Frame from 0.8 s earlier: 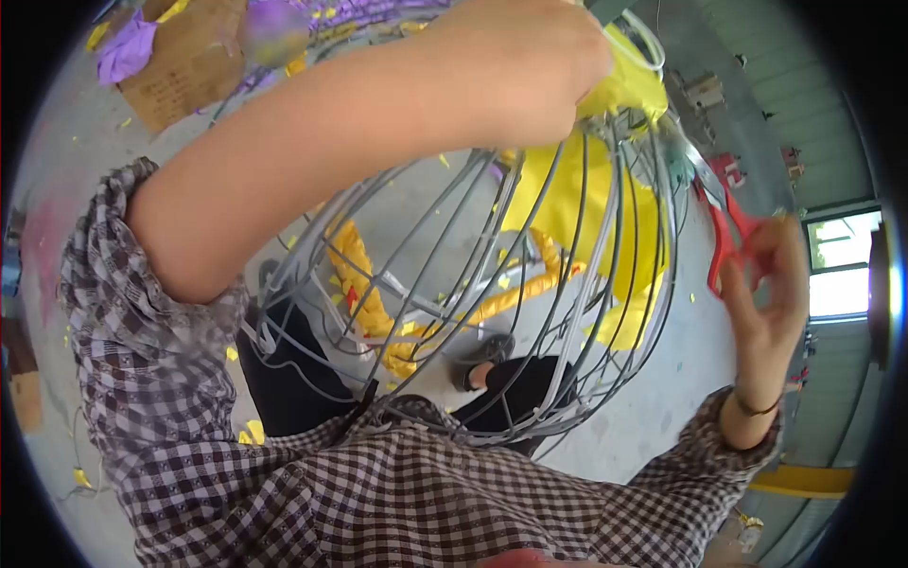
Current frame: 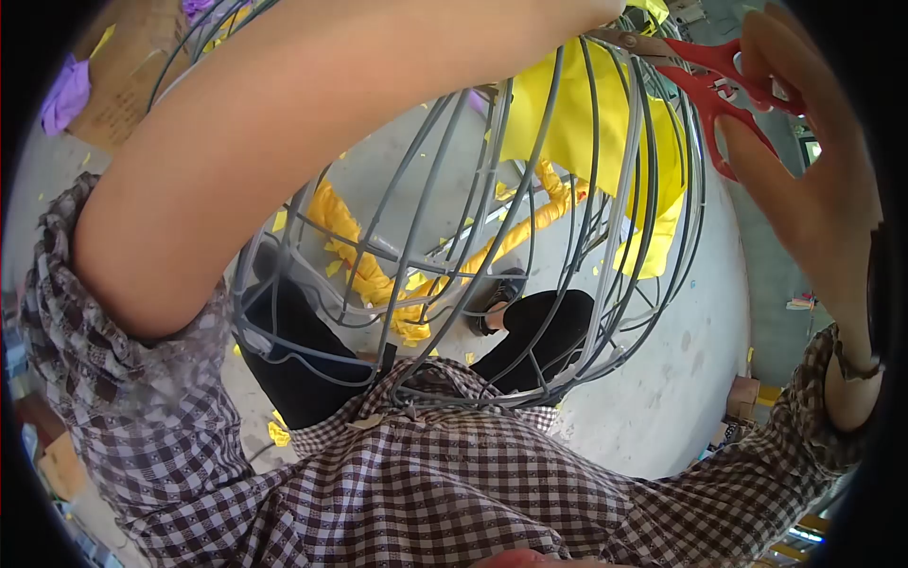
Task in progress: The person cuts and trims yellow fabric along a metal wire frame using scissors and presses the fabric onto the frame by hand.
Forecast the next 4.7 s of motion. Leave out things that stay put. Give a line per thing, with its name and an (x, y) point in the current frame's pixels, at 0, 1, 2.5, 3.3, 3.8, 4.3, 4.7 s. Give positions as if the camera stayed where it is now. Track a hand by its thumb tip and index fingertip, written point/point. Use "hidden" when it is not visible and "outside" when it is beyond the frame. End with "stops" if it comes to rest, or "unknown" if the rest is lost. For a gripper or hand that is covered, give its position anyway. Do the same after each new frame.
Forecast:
red-handled scissors: (684, 62) (667, 40) (690, 60) (702, 48) (710, 74) (709, 45) (736, 61)
wire lantern frame with yellow fabric: (461, 199) (459, 165) (481, 149) (507, 144) (515, 158) (500, 139) (504, 147)
left hand: (463, 23)/(451, 21) (535, 24)/(529, 26) (564, 9)/outside outside outside outside outside
right hand: (742, 130)/(767, 96) (729, 64)/(745, 69) (744, 82)/(749, 79) (757, 108)/(768, 102) (756, 125)/(759, 109) (754, 92)/(754, 76) (755, 88)/(764, 70)

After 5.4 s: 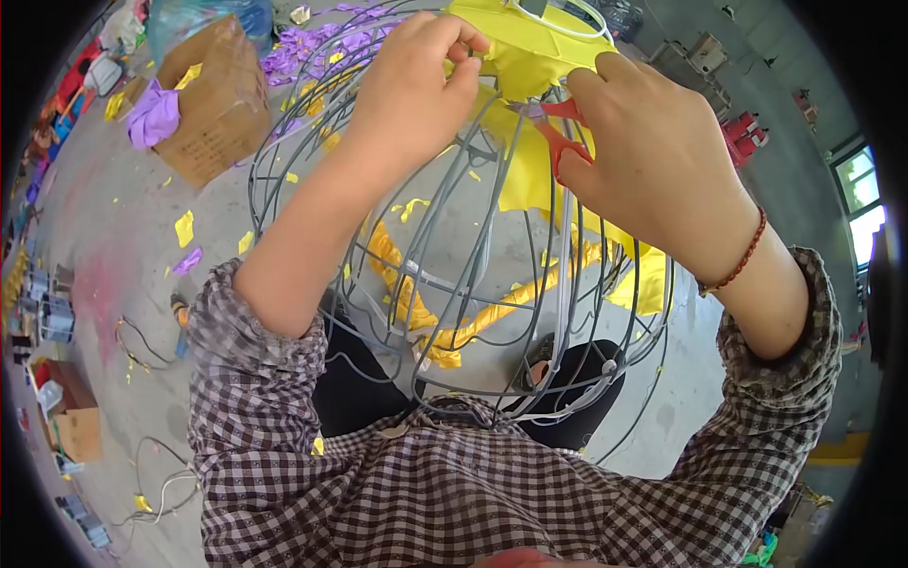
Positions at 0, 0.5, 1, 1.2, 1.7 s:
red-handled scissors: (546, 116) (523, 127) (528, 124) (624, 129) (719, 307)
wire lantern frame with yellow fabric: (475, 213) (446, 218) (441, 216) (455, 218) (549, 232)
left hand: (468, 65)/(477, 56) (478, 80)/(480, 67) (477, 83)/(477, 78) (482, 92)/(488, 80) (556, 124)/(562, 118)
right hand: (586, 133)/(605, 116) (556, 145)/(575, 130) (574, 150)/(601, 140) (649, 167)/(667, 177) (689, 299)/(666, 293)

